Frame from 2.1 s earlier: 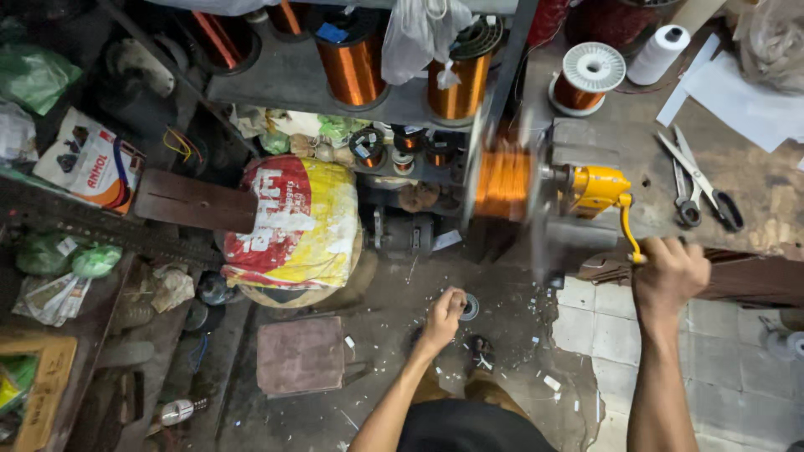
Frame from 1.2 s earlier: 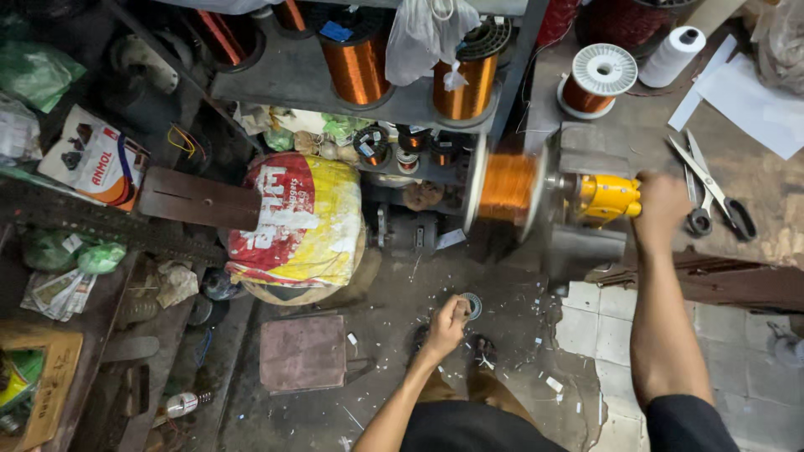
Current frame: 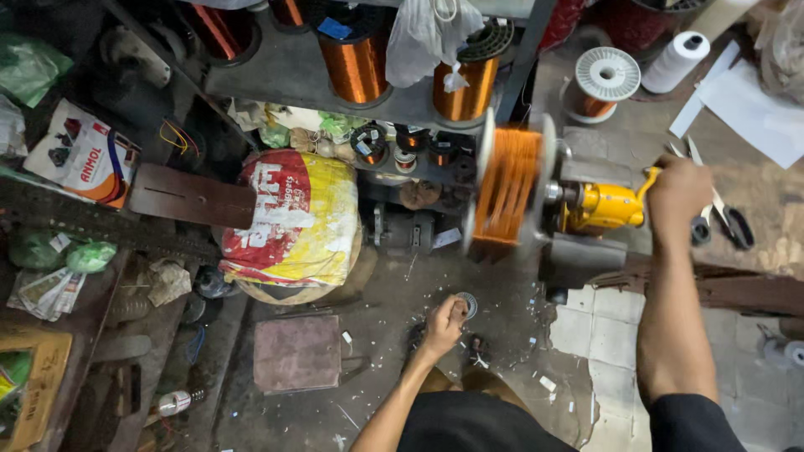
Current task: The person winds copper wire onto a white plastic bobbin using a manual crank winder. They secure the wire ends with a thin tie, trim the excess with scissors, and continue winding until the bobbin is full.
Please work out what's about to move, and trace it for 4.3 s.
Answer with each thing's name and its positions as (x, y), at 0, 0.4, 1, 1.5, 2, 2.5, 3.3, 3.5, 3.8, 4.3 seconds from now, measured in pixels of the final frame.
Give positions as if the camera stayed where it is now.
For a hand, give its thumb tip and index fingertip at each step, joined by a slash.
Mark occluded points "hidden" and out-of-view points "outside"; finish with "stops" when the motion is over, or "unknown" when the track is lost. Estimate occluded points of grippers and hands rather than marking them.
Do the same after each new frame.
white bobbin wound with copper wire: (507, 186) (505, 162) (514, 176) (506, 172) (505, 173) (504, 185) (507, 177) (503, 180) (511, 183) (506, 164)
yellow hand-crank winder: (607, 207) (602, 188) (607, 208) (606, 195) (610, 202) (608, 209) (607, 199) (604, 209) (608, 209) (605, 188)
right hand: (658, 175)/(657, 171) (635, 248)/(631, 248) (710, 195)/(704, 190) (636, 203)/(634, 202) (685, 245)/(680, 251) (680, 169)/(674, 161) (694, 242)/(683, 246) (714, 209)/(705, 205) (675, 166)/(672, 161) (639, 242)/(634, 240)

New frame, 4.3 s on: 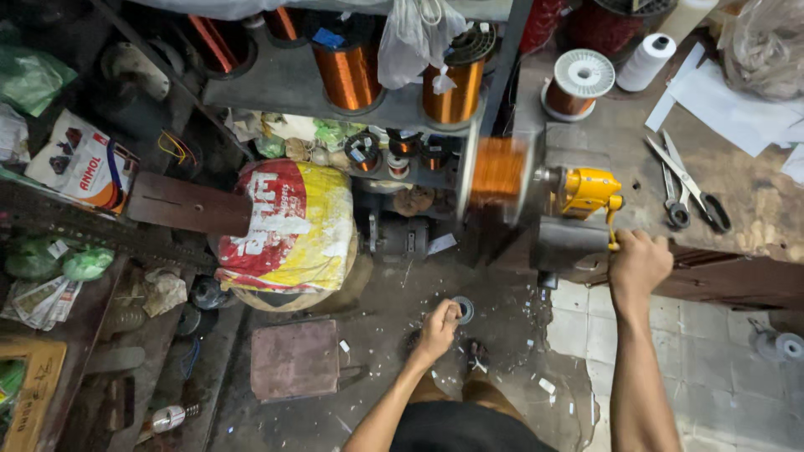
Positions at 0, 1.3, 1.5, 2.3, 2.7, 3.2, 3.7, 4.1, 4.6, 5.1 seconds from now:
white bobbin wound with copper wire: (496, 171) (502, 170) (508, 169) (501, 177) (501, 163) (500, 201) (498, 183) (499, 181) (498, 194) (499, 195)
yellow hand-crank winder: (590, 192) (595, 190) (594, 201) (593, 203) (593, 192) (598, 219) (593, 205) (597, 195) (596, 218) (594, 210)
right hand: (624, 242)/(619, 240) (625, 243)/(621, 238) (653, 246)/(646, 251) (622, 187)/(627, 186) (624, 250)/(627, 245) (699, 197)/(695, 209) (618, 198)/(622, 197) (632, 255)/(633, 256) (698, 199)/(688, 200) (621, 204)/(627, 207)

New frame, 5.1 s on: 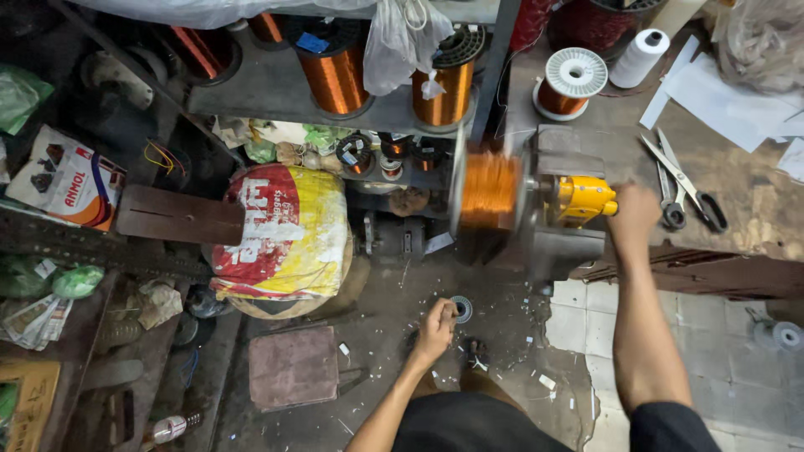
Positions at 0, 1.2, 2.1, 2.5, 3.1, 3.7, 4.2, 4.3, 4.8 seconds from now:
right hand: (611, 193)/(617, 195) (633, 172)/(633, 168) (687, 218)/(678, 233) (649, 162)/(644, 156) (619, 247)/(617, 249) (687, 185)/(678, 189) (622, 188)/(622, 186) (614, 204)/(618, 201) (632, 246)/(630, 257)

